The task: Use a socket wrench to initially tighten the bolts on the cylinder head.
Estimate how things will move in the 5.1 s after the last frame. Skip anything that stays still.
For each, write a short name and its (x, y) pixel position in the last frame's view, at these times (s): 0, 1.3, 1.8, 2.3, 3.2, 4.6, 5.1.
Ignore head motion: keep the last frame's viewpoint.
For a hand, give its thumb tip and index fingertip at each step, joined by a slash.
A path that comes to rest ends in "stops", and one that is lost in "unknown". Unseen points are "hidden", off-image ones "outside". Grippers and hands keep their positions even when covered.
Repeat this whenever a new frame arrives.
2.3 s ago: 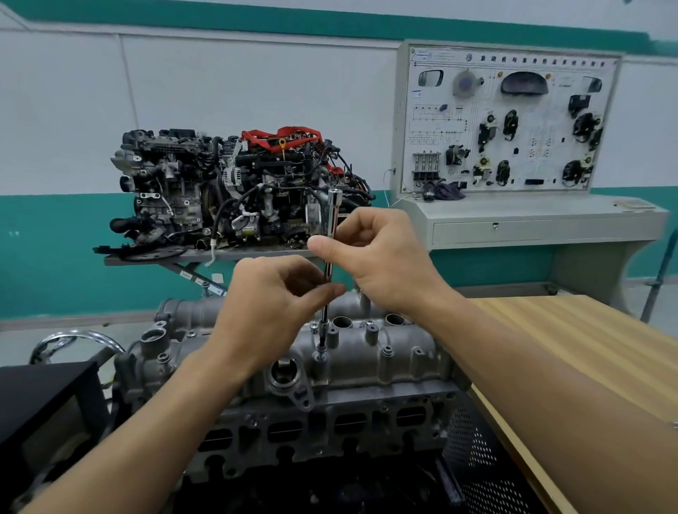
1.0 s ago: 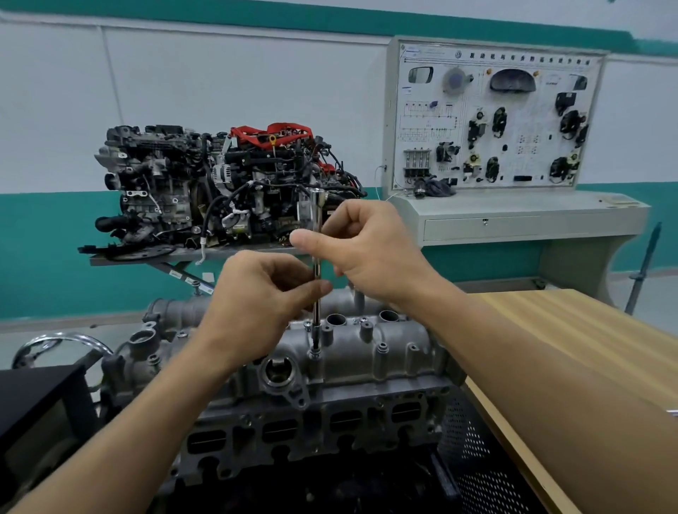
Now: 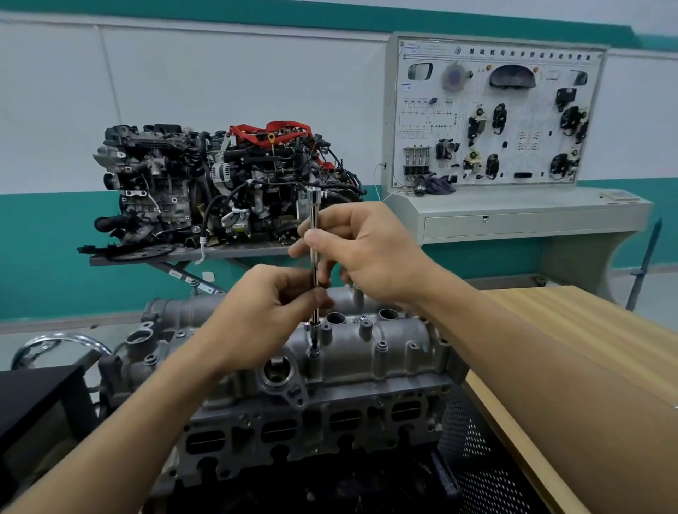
chrome socket extension bar: (315, 263) (318, 267) (317, 268) (301, 249) (217, 255) (232, 255) (231, 255)
small bit socket: (314, 336) (315, 339) (314, 347) (292, 334) (224, 346) (227, 346) (229, 344)
left hand: (326, 293)/(332, 300) (331, 301)/(334, 306) (325, 328)/(329, 327) (307, 317)/(309, 309) (238, 317)/(234, 309) (249, 316)/(243, 318) (242, 310)/(248, 308)
right hand: (306, 237)/(305, 245) (312, 239)/(307, 253) (306, 231)/(310, 257) (289, 218)/(290, 244) (202, 218)/(194, 240) (204, 268)/(224, 263) (212, 257)/(221, 261)

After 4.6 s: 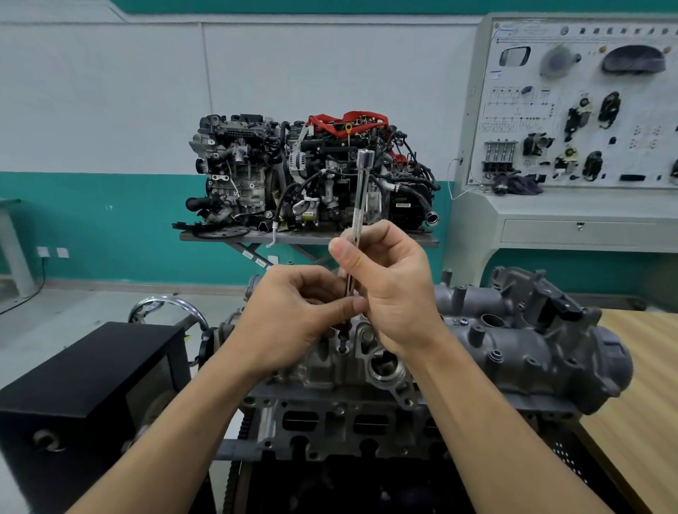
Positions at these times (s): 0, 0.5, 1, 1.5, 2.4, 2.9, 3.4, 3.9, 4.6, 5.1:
left hand: (367, 303)/(354, 304) (362, 295)/(361, 294) (362, 289)/(360, 296) (361, 293)/(352, 294) (359, 297)/(352, 293) (357, 288)/(353, 295) (354, 292)/(355, 295) (354, 285)/(362, 298) (361, 291)/(356, 299) (350, 286)/(355, 292)
right hand: (332, 248)/(348, 244) (334, 238)/(345, 243) (339, 234)/(342, 237) (333, 240)/(342, 237) (340, 234)/(346, 237) (344, 225)/(344, 227) (357, 220)/(340, 224) (366, 218)/(332, 223) (350, 220)/(335, 228) (345, 218)/(340, 215)

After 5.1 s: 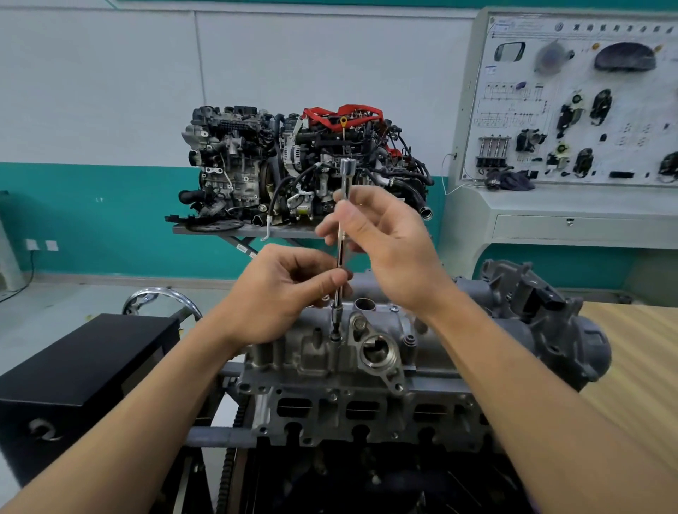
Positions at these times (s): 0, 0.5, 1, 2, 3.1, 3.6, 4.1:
chrome socket extension bar: (342, 235) (352, 240) (346, 242) (339, 242) (265, 219) (259, 221) (248, 220)
small bit socket: (336, 319) (339, 320) (337, 322) (334, 323) (256, 309) (252, 309) (250, 306)
left hand: (344, 276)/(349, 283) (352, 287)/(356, 289) (357, 301)/(353, 301) (346, 300)/(335, 319) (273, 282)/(262, 283) (277, 269)/(257, 264) (271, 247)/(266, 254)
right hand: (339, 210)/(334, 208) (336, 210)/(331, 219) (323, 214)/(349, 229) (332, 228)/(330, 241) (257, 196)/(247, 210) (230, 205)/(271, 224) (224, 197)/(249, 203)

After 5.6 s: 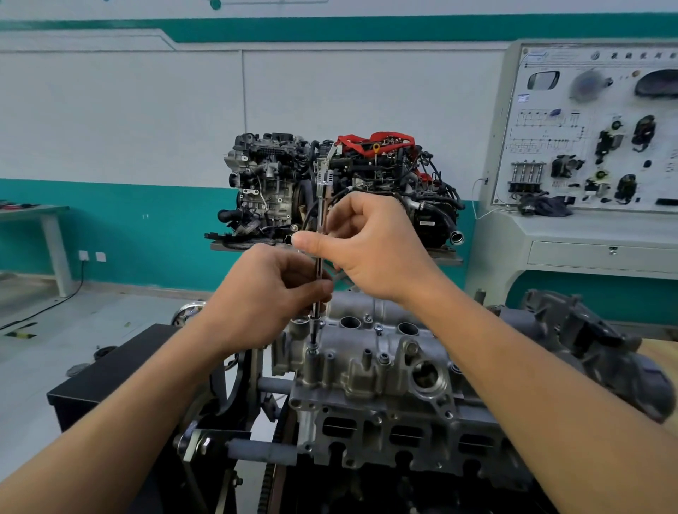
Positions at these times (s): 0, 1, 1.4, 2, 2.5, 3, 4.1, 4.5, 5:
chrome socket extension bar: (320, 252) (320, 256) (320, 257) (335, 259) (313, 262) (317, 257) (334, 215) (327, 215) (337, 213)
small bit socket: (315, 327) (315, 330) (314, 331) (316, 333) (312, 337) (312, 332) (331, 274) (330, 274) (332, 266)
left hand: (328, 284)/(329, 293) (342, 299)/(339, 303) (327, 306)/(338, 296) (343, 293)/(332, 298) (327, 304)/(308, 325) (327, 305)/(327, 315) (338, 257)/(337, 256) (332, 258)/(336, 253) (335, 225)/(349, 230)
right hand: (298, 237)/(327, 236) (311, 244)/(312, 246) (306, 246)/(313, 252) (307, 235)/(346, 260) (296, 242)/(311, 256) (318, 244)/(312, 260) (335, 192)/(331, 213) (323, 199)/(321, 211) (340, 192)/(330, 200)

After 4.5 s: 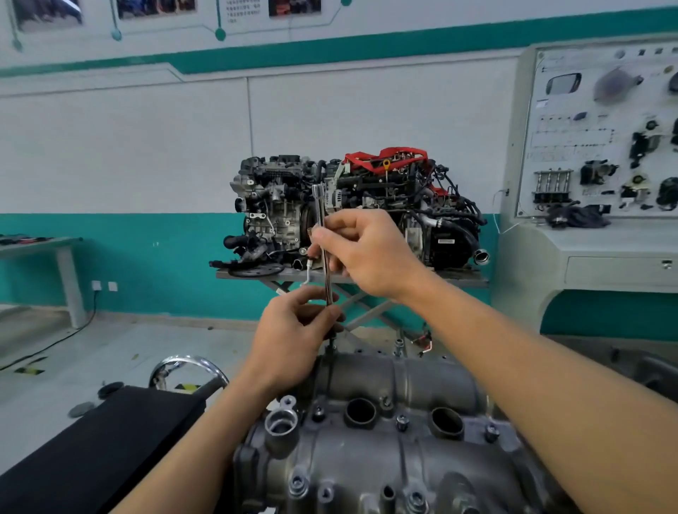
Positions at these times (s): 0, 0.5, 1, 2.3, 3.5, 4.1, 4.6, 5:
left hand: (334, 308)/(339, 302) (335, 266)/(355, 273) (333, 262)/(361, 267) (336, 267)/(355, 283) (334, 268)/(348, 282) (341, 272)/(343, 280) (339, 280)/(349, 287) (335, 279)/(347, 282)
right hand: (318, 232)/(315, 248) (340, 222)/(327, 233) (332, 234)/(319, 238) (330, 237)/(321, 250) (330, 237)/(322, 242) (316, 250)/(343, 254) (321, 251)/(327, 259) (316, 253)/(330, 257)

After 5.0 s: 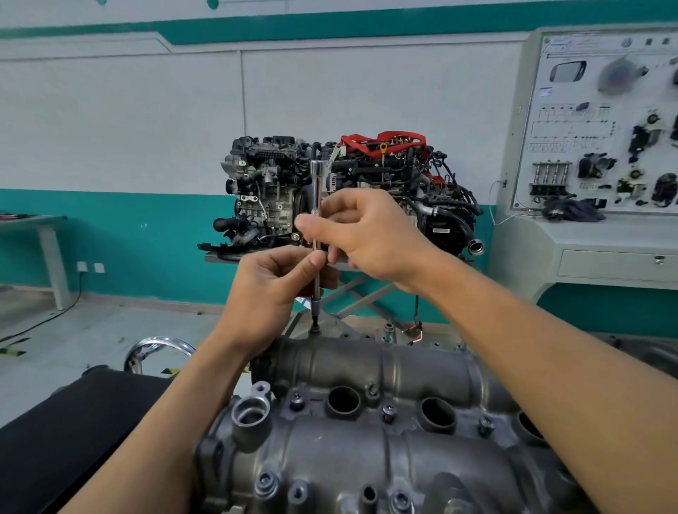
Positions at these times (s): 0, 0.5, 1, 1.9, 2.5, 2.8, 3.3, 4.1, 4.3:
chrome socket extension bar: (317, 231) (313, 232) (317, 232) (317, 237) (313, 238) (311, 234) (309, 229) (356, 202) (356, 196)
small bit socket: (316, 311) (313, 312) (314, 312) (313, 320) (312, 319) (312, 316) (313, 312) (314, 276) (328, 289)
left hand: (320, 255)/(334, 260) (321, 253)/(322, 260) (321, 254)/(328, 255) (321, 287)/(336, 280) (318, 292)/(333, 279) (318, 288)/(333, 277) (315, 278)/(328, 260) (335, 271)/(310, 302) (346, 291)/(336, 312)
right hand: (300, 225)/(316, 231) (313, 226)/(302, 224) (307, 223)/(321, 245) (310, 219)/(318, 245) (306, 226)/(308, 243) (308, 221)/(308, 240) (304, 218)/(303, 234) (357, 186)/(349, 206) (358, 177)/(348, 202)

